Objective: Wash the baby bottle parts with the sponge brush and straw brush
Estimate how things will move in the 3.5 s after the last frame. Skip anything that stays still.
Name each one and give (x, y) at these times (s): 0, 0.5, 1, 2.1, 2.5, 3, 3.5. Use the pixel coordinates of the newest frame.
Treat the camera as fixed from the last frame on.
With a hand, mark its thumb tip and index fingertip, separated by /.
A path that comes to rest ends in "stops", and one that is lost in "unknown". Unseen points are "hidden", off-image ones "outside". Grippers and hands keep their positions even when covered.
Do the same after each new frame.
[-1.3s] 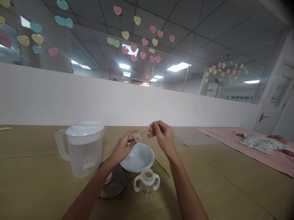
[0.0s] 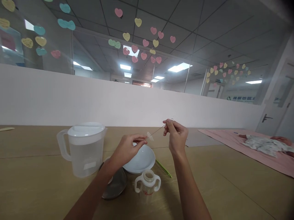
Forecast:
clear silicone bottle nipple: (149, 136) (138, 131) (137, 134) (141, 135) (137, 132) (137, 135) (139, 138)
thin wire straw brush: (160, 128) (146, 128) (144, 130) (151, 129) (176, 134) (140, 154) (140, 154)
left hand: (147, 140)/(149, 139) (136, 134)/(138, 132) (136, 136)/(139, 135) (139, 138)/(141, 138) (136, 135)/(137, 137) (136, 138)/(137, 137) (133, 150)/(132, 145)
right hand: (167, 120)/(162, 124) (152, 125)/(148, 130) (146, 126)/(143, 131) (154, 124)/(153, 127) (178, 127)/(177, 129) (150, 143)/(151, 136) (137, 142)/(135, 141)

